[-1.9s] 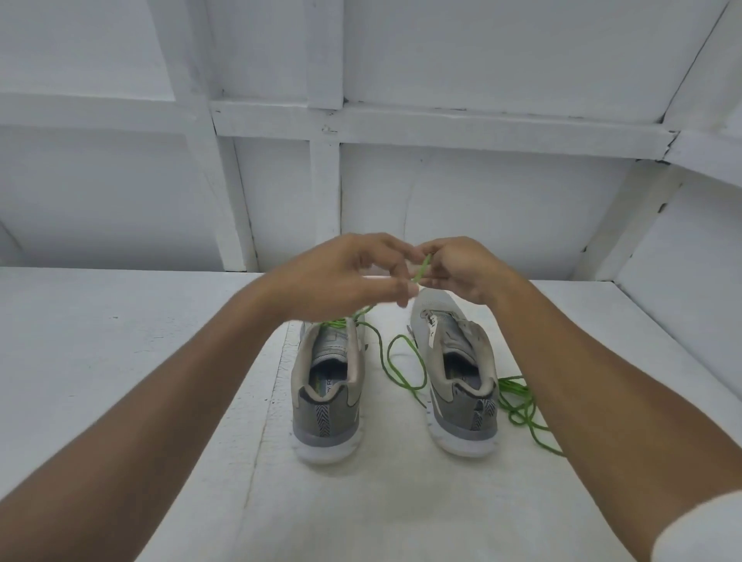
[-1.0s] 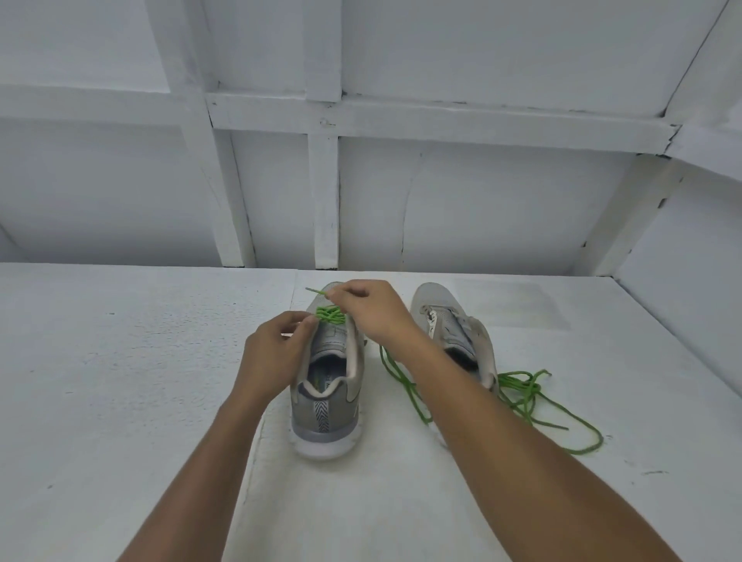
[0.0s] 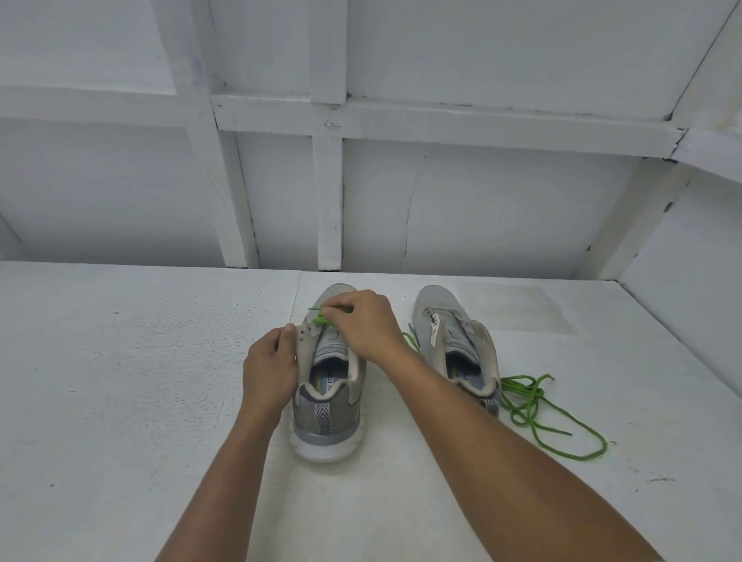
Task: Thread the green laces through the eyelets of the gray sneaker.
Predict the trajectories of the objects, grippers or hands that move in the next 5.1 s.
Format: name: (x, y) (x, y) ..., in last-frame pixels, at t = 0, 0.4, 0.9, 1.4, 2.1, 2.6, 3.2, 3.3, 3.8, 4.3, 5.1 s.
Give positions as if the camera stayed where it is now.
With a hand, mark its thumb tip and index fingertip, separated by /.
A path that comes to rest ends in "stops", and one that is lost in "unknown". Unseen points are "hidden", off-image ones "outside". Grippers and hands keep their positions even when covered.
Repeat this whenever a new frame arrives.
green shoelace: (322, 319) (324, 316) (323, 318) (404, 342) (335, 316) (335, 316) (332, 316) (332, 316) (351, 319) (355, 323) (352, 316)
left hand: (288, 322)/(293, 355) (285, 323)/(292, 354) (284, 324)/(294, 352) (289, 320)/(316, 332) (273, 301)/(287, 296) (267, 294)/(271, 262) (274, 283)/(284, 290) (283, 289)/(302, 284) (344, 314)/(349, 315) (346, 323)/(352, 318) (347, 317)/(357, 315)
right hand: (325, 306)/(320, 307) (325, 314)/(321, 316) (322, 316)/(318, 317) (311, 315)/(310, 316) (343, 342)/(379, 314) (343, 344)/(382, 329) (345, 327)/(360, 339) (348, 319)/(357, 331) (367, 327)/(357, 341) (370, 331)/(360, 340) (367, 326)/(357, 338)

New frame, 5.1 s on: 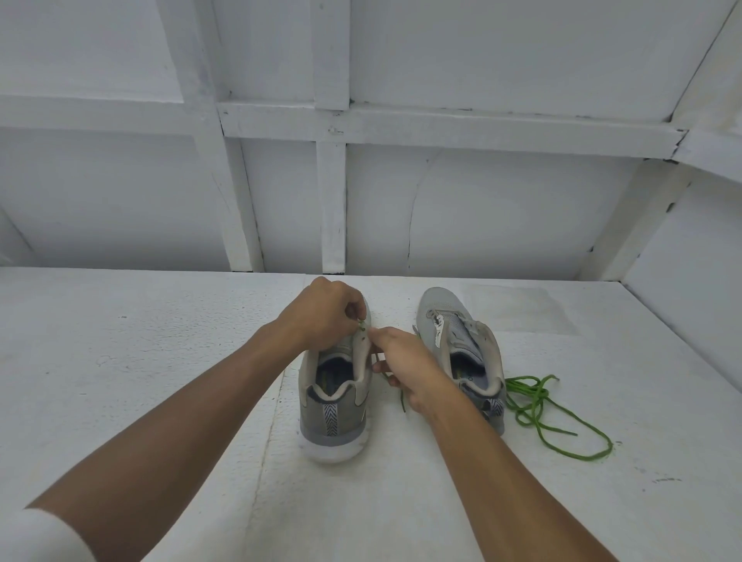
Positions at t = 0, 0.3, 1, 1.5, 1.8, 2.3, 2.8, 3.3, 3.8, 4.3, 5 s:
green shoelace: (357, 317) (364, 320) (347, 318) (344, 318) (349, 318) (382, 334) (359, 315) (360, 316) (358, 316) (376, 337) (352, 319)
left hand: (353, 318)/(362, 317) (358, 319)/(363, 317) (315, 345)/(306, 341) (312, 344)/(307, 339) (318, 335)/(309, 327) (376, 321)/(360, 327) (399, 243)/(408, 256) (389, 248)/(386, 251) (375, 240)/(377, 245) (402, 306)/(400, 312) (318, 326)/(317, 333)
right hand: (372, 327)/(362, 339) (373, 325)/(363, 335) (449, 256)/(442, 249) (377, 322)/(378, 325) (427, 296)/(434, 306) (410, 305)/(408, 308) (400, 262)/(397, 268) (386, 284)/(392, 323) (374, 312)/(389, 360) (403, 312)/(397, 305) (364, 297)/(354, 292)

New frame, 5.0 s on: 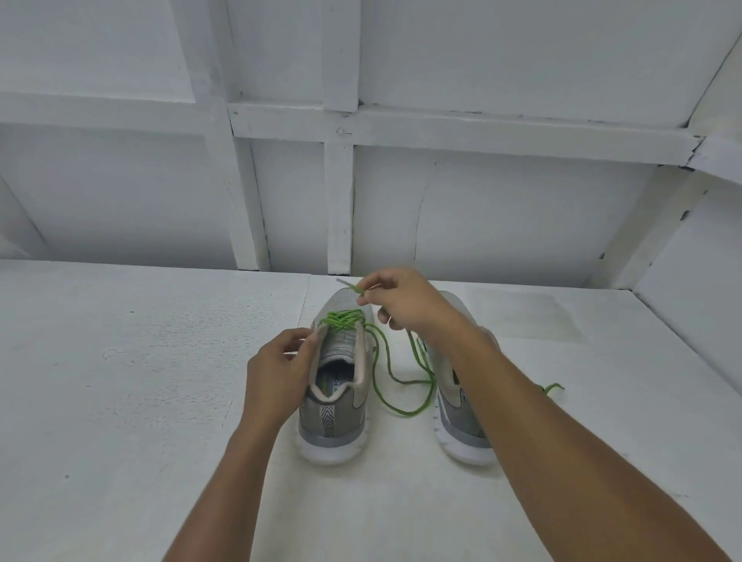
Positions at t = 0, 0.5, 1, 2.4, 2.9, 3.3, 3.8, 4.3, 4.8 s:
green shoelace: (354, 321) (334, 324) (333, 324) (346, 324) (340, 321) (339, 320) (345, 319) (352, 318) (358, 320)
left hand: (319, 327)/(319, 334) (301, 332)/(311, 333) (299, 337)/(313, 335) (307, 330)/(306, 346) (234, 271)/(239, 282) (210, 272)/(217, 288) (310, 303)/(313, 308) (338, 318)/(343, 321) (345, 318)/(352, 311)
right hand: (366, 299)/(356, 294) (325, 324)/(323, 326) (327, 320)/(323, 323) (350, 345)/(389, 325) (355, 344)/(381, 335) (355, 344)/(374, 340) (370, 326)/(372, 344) (368, 325)/(369, 352) (368, 324)/(366, 344)

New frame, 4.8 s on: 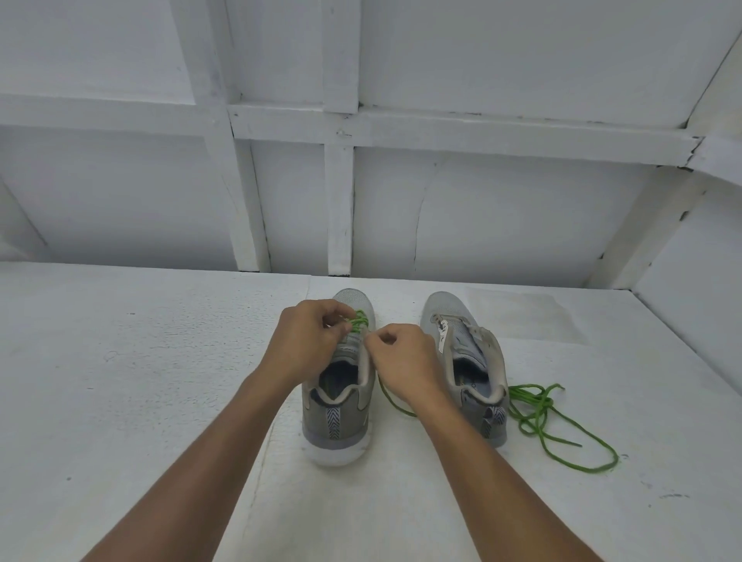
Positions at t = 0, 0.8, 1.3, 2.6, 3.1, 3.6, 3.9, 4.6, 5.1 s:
green shoelace: (359, 321) (364, 328) (364, 322) (351, 324) (379, 337) (359, 322) (359, 320) (360, 326) (341, 325)
left hand: (346, 320)/(353, 312) (352, 332)/(362, 323) (357, 332)/(360, 327) (331, 347)/(324, 312) (378, 321)/(380, 330) (388, 292)/(388, 296) (405, 252)/(403, 264) (341, 322)/(337, 314) (322, 344)/(318, 349)
right hand: (370, 326)/(367, 345) (381, 345)/(378, 348) (378, 337)/(365, 345) (417, 300)/(409, 312) (419, 299)/(412, 307) (404, 329)/(410, 305) (401, 261)/(403, 252) (417, 235)/(400, 252) (373, 307)/(353, 320)

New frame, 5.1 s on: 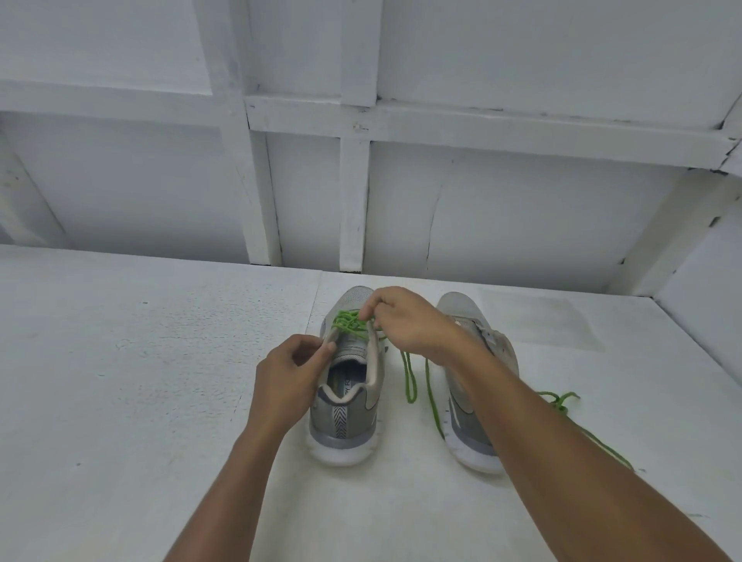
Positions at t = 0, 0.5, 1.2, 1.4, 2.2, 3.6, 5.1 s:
green shoelace: (351, 323) (348, 323) (330, 322) (331, 322) (338, 335) (354, 323) (350, 323)
left hand: (332, 342)/(328, 346) (324, 332)/(327, 337) (314, 338)/(326, 340) (314, 338)/(326, 340) (309, 326)/(320, 335) (307, 331)/(307, 344) (350, 307)/(345, 310)
right hand: (385, 306)/(364, 318) (365, 300)/(369, 322) (334, 326)/(329, 328) (331, 326)/(329, 329) (331, 342)/(337, 324) (394, 345)/(395, 357) (360, 310)/(349, 313)

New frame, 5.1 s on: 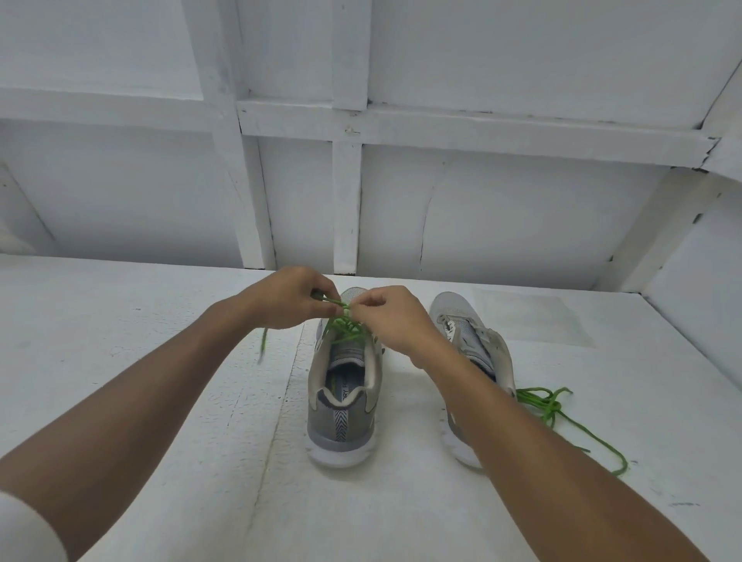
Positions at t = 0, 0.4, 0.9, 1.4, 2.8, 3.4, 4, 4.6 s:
left hand: (345, 308)/(340, 312) (345, 309)/(346, 310) (344, 308)/(345, 310) (323, 319)/(317, 324) (302, 317)/(304, 324) (305, 326)/(305, 332) (339, 273)/(338, 281) (344, 317)/(340, 317)
right hand: (355, 311)/(344, 314) (346, 328)/(351, 326) (380, 285)/(363, 297) (419, 320)/(438, 342) (400, 339)/(389, 345) (361, 309)/(360, 308) (342, 310)/(337, 310) (351, 299)/(344, 320)

